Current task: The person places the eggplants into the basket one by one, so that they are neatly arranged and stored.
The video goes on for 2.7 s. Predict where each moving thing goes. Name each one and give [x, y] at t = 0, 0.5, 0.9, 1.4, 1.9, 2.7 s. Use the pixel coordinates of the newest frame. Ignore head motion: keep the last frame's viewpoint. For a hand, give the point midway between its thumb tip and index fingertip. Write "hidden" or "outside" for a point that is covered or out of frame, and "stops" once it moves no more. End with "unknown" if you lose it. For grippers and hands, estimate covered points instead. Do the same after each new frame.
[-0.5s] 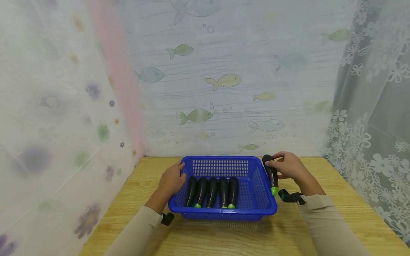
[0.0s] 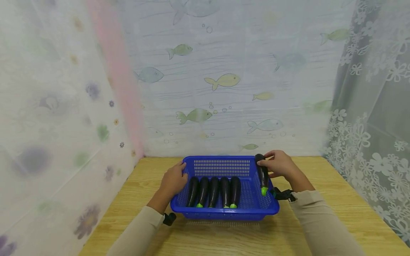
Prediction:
dark purple eggplant with green stem: [263, 174] [253, 177] [250, 182] [249, 186] [248, 187] [246, 188]
right hand: [259, 159] [250, 162] [247, 168] [245, 174] [245, 176] [244, 177]

